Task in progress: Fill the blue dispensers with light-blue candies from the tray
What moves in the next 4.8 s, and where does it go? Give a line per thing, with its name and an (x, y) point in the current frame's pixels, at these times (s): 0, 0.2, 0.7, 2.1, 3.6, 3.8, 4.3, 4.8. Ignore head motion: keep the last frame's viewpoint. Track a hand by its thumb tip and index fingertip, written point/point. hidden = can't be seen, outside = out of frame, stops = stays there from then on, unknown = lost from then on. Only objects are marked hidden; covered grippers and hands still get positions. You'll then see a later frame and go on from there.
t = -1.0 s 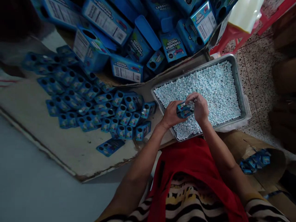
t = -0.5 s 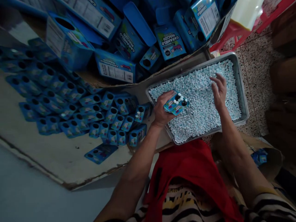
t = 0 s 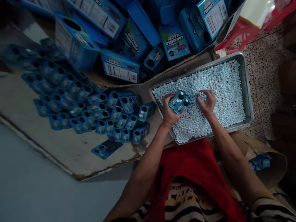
blue candy dispenser: (177, 101) (177, 100) (174, 101) (170, 104) (184, 109) (182, 110) (178, 115) (172, 105)
blue candy dispenser: (182, 106) (182, 107) (178, 108) (174, 113) (188, 119) (186, 118) (190, 122) (189, 120)
left hand: (186, 110)/(174, 97) (188, 111)/(172, 97) (178, 110)/(170, 98) (177, 115)/(168, 101) (193, 127)/(183, 104) (188, 124)/(183, 105) (176, 116)/(178, 110) (175, 108)/(170, 101)
right hand: (197, 96)/(199, 93) (194, 100)/(197, 94) (201, 97)/(197, 100) (188, 128)/(188, 116) (190, 120)/(193, 104) (186, 118)/(189, 109) (197, 124)/(195, 119) (186, 91)/(191, 80)

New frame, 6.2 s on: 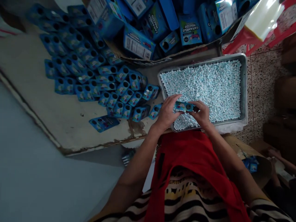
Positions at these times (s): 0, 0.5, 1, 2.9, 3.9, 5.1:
blue candy dispenser: (185, 107) (127, 143) hidden (130, 132) stops
blue candy dispenser: hidden hidden hidden (191, 104) (187, 91) (177, 94)
blue candy dispenser: hidden hidden hidden (194, 111) (192, 97) (181, 100)
left hand: (183, 109)/(181, 97) (124, 145)/(114, 147) unknown
right hand: (187, 110)/(186, 104) (203, 85)/(206, 81) (179, 9)/outside (189, 109)/(192, 109) (217, 86)/(205, 87) (212, 103)/(212, 94)

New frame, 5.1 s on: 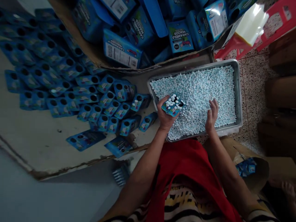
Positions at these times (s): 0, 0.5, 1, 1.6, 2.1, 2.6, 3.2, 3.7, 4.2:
blue candy dispenser: (170, 103) (185, 97) (182, 102) (184, 103) (165, 93) (180, 96) (179, 103) (182, 103) (173, 108)
blue candy dispenser: (175, 109) (192, 102) (184, 110) (188, 109) (171, 98) (185, 102) (181, 109) (184, 111) (176, 116)
left hand: (181, 110)/(167, 99) (197, 104)/(180, 94) (183, 113)/(180, 98) (186, 112)/(182, 97) (176, 103)/(163, 89) (189, 107)/(177, 93) (184, 112)/(178, 98) (181, 112)/(177, 97) (179, 120)/(171, 104)
right hand: (208, 111)/(207, 101) (206, 101)/(203, 98) (216, 96)/(205, 98) (216, 102)/(197, 97) (204, 81)/(208, 75) (208, 94)/(203, 94) (194, 92)/(184, 95) (210, 110)/(206, 105) (196, 112)/(195, 103)

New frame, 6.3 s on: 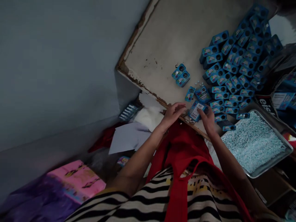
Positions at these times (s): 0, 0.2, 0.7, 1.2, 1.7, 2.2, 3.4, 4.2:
blue candy dispenser: (190, 94) (190, 94) (190, 94) (190, 94) (190, 94) (190, 94) (189, 92) (181, 67)
blue candy dispenser: (202, 94) (202, 94) (202, 94) (202, 94) (202, 94) hidden (200, 90) (191, 59)
blue candy dispenser: hidden (197, 111) (183, 114) (164, 72) (164, 76) stops
pair of blue candy dispensers: (181, 75) (181, 75) (181, 75) (181, 75) (185, 78) (162, 61) (170, 50) (170, 50)
left hand: (185, 109)/(185, 106) (181, 114)/(179, 113) (183, 117)/(182, 110) (172, 75)/(162, 68) (185, 86)/(186, 71) (164, 67)/(156, 43) (195, 101)/(193, 88) (186, 88)/(190, 82)

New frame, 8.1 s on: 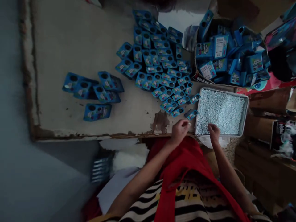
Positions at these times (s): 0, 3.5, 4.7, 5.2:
pair of blue candy dispensers: hidden (211, 123) hidden (220, 110)
left hand: (187, 125)/(187, 122) (212, 114)/(210, 116) unknown
right hand: (209, 125)/(209, 125) (214, 129)/(218, 117) (226, 112)/(224, 107) (228, 112)/(223, 110)

